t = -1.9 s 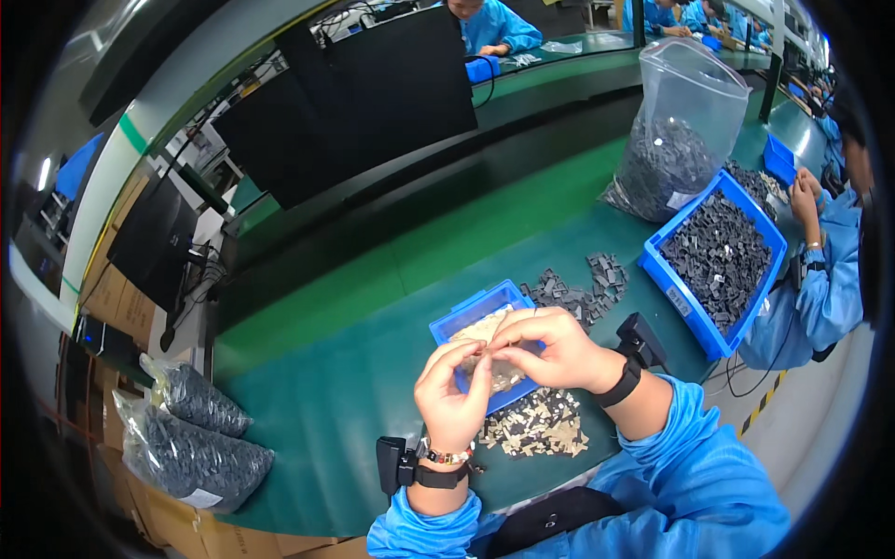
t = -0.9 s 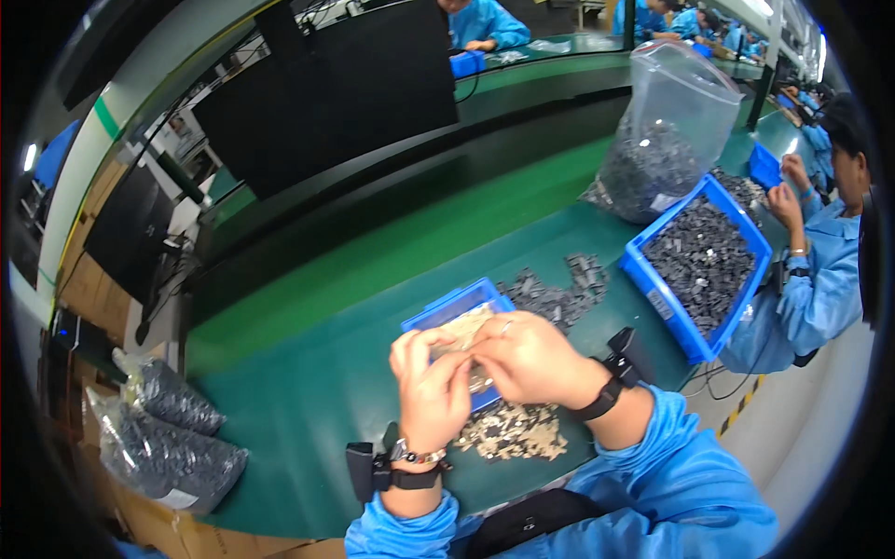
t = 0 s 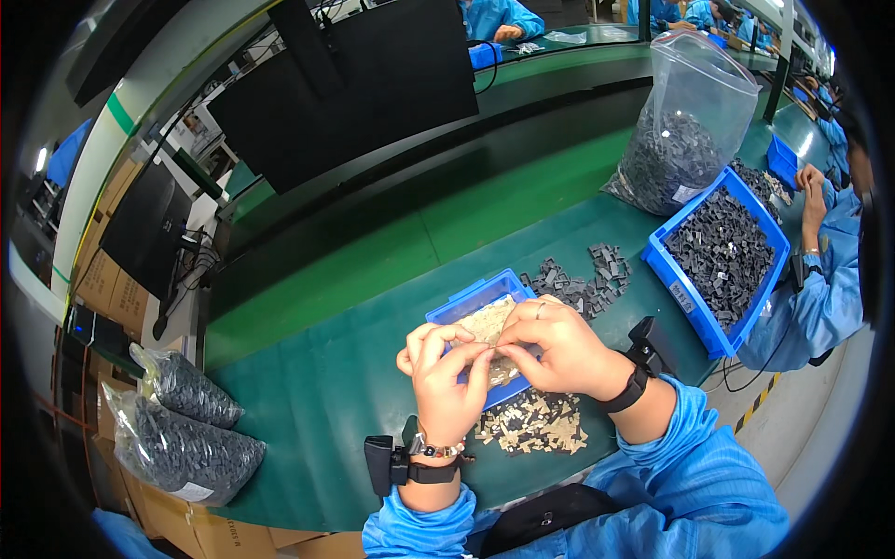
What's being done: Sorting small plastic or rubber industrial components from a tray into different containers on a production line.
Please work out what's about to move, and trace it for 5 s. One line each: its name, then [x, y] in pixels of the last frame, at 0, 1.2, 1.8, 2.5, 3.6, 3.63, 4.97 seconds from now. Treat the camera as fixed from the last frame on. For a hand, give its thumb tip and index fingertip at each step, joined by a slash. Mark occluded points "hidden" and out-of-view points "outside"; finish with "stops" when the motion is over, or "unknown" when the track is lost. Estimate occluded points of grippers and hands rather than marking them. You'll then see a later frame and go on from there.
small black adhesive pad with tan backing: [494, 348] [486, 343] [478, 343] [488, 356] [471, 335] [478, 336] hidden
small black plastic clip: hidden hidden hidden hidden [580, 230] [571, 231] [506, 339]
left hand: [486, 355]/[484, 351] [482, 355]/[482, 349] [477, 354]/[474, 353] [482, 356]/[483, 359] [470, 344]/[468, 338] [475, 345]/[473, 339] unknown
right hand: [507, 351]/[503, 349] [510, 347]/[508, 344] [512, 344]/[510, 341] [503, 352]/[514, 342] [585, 260]/[583, 240] [572, 260]/[571, 238] [513, 351]/[512, 347]

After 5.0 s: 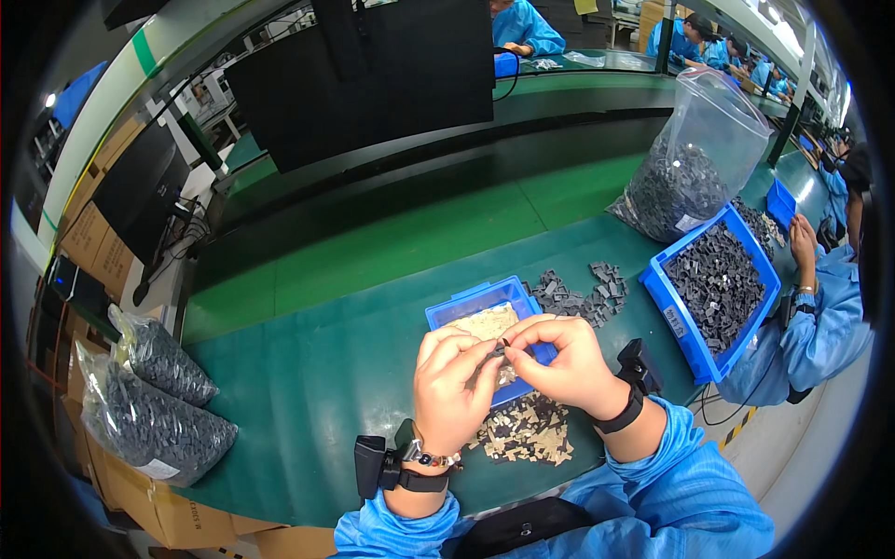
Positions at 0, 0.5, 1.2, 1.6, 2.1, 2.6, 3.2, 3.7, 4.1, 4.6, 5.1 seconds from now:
small black adhesive pad with tan backing: hidden hidden hidden hidden hidden hidden [527, 387] [515, 354] [463, 334] [439, 307] [440, 302]
right hand: [511, 356]/[510, 352] [515, 363]/[521, 359] [510, 399]/[493, 390] [678, 242]/[666, 293] [574, 318]/[573, 335] [536, 419]/[532, 398] [528, 385]/[530, 380] [523, 360]/[517, 355] [504, 356]/[499, 351] [507, 360]/[514, 358] [519, 332]/[512, 337]

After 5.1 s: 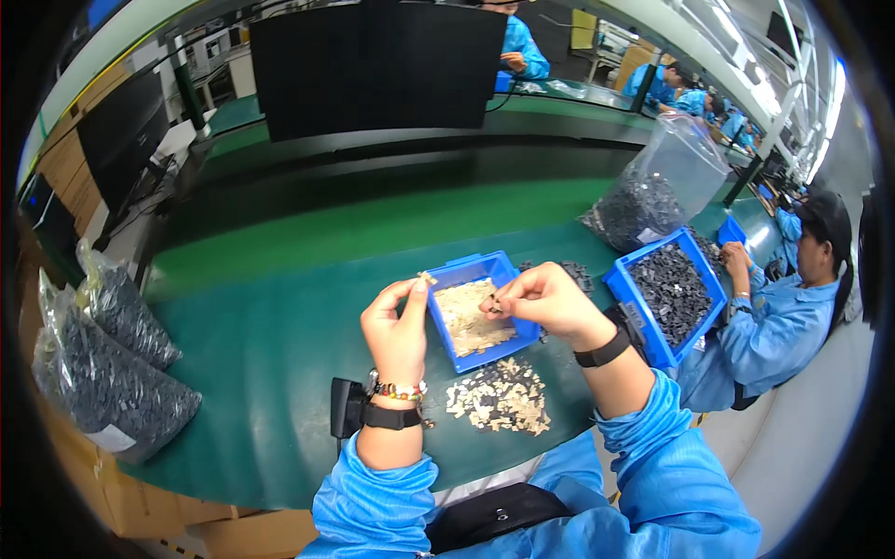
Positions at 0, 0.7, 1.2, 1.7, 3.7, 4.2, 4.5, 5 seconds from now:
small black adhesive pad with tan backing: [428, 278] [393, 278] [410, 280] [440, 301] [451, 314] [475, 308] [481, 319] [463, 309]
left hand: [420, 284]/[421, 279] [391, 282]/[390, 278] [402, 283]/[408, 283] [437, 305]/[438, 305] [445, 319]/[443, 319] [469, 316]/[470, 316] [476, 326]/[478, 326] [456, 315]/[456, 316]
right hand: [502, 307]/[495, 312] [467, 318]/[466, 313] [476, 323]/[476, 318] [519, 378]/[512, 364] unknown

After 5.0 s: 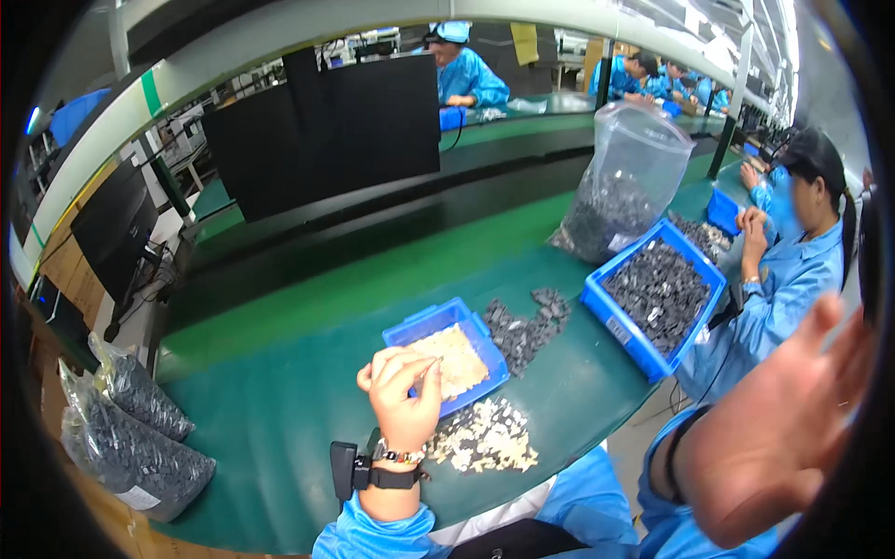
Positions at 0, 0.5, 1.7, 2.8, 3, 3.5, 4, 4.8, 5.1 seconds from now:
left hand: [434, 365]/[433, 366] [433, 367]/[430, 368] [449, 375]/[449, 375] [442, 378]/[444, 379] [441, 378]/[443, 378] [441, 373]/[440, 370] [443, 378]/[442, 371] stops

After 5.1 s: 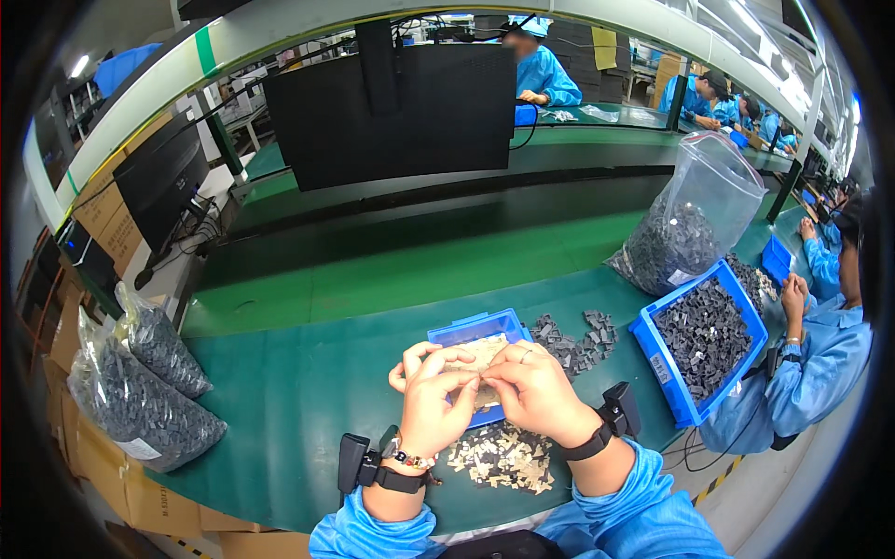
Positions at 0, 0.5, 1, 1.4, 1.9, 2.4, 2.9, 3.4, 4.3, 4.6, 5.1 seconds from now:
small black adhesive pad with tan backing: [480, 375] [480, 377] [472, 369] [476, 378] [473, 381] [484, 367] [465, 356] [477, 358] [479, 371] stops
small black plastic clip: hidden hidden hidden hidden hidden hidden [589, 317] [545, 288] [490, 361] stops
left hand: [477, 385]/[479, 382] [471, 385]/[470, 379] [467, 375]/[467, 372] [470, 378]/[476, 382] [474, 384]/[473, 383] [472, 381]/[473, 371] [458, 377]/[464, 361] [473, 383]/[476, 363] [463, 378]/[473, 374] stops
right hand: [494, 380]/[489, 379] [495, 380]/[490, 378] [498, 364]/[502, 356] [493, 373]/[503, 368] [493, 379]/[504, 375] [496, 368]/[500, 367] [592, 326]/[596, 298] [533, 342]/[546, 291] [495, 372]/[493, 369] [495, 376]/[494, 373] [492, 380]/[492, 375]

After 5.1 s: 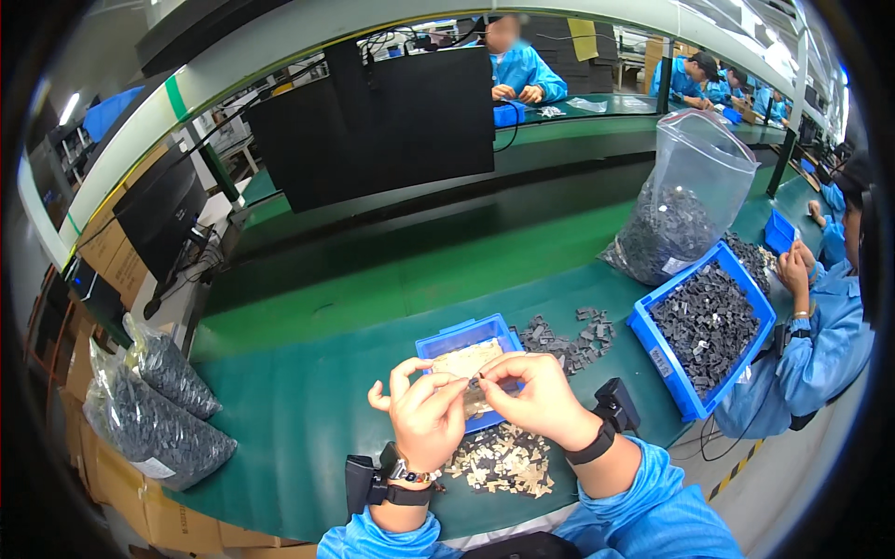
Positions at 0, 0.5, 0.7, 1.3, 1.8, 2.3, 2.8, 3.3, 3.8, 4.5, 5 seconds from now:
small black adhesive pad with tan backing: [471, 380] [472, 385] [472, 389] [469, 399] hidden hidden hidden hidden hidden hidden hidden
small black plastic clip: [480, 375] [478, 382] [479, 384] [474, 396] hidden hidden hidden hidden hidden hidden hidden
small black adhesive pad with tan backing: hidden hidden hidden hidden hidden hidden hidden [510, 446] [493, 378] [479, 380] [483, 377]
left hand: [458, 390]/[467, 386] [458, 396]/[468, 391] [461, 397]/[467, 395] [462, 402]/[466, 400] [456, 397]/[454, 391] [422, 380]/[423, 361] [408, 375]/[399, 336] [412, 375]/[409, 336] [481, 399]/[482, 375] [474, 387]/[477, 385] [469, 388]/[474, 386]
right hand: [484, 386]/[485, 382] [478, 392]/[480, 388] [482, 394]/[481, 393] [480, 404]/[474, 398] [464, 393]/[467, 382] [617, 282]/[598, 334] [523, 436]/[515, 418] [515, 443]/[514, 431] [495, 377]/[496, 371] [492, 383]/[486, 379] [497, 373]/[496, 372]

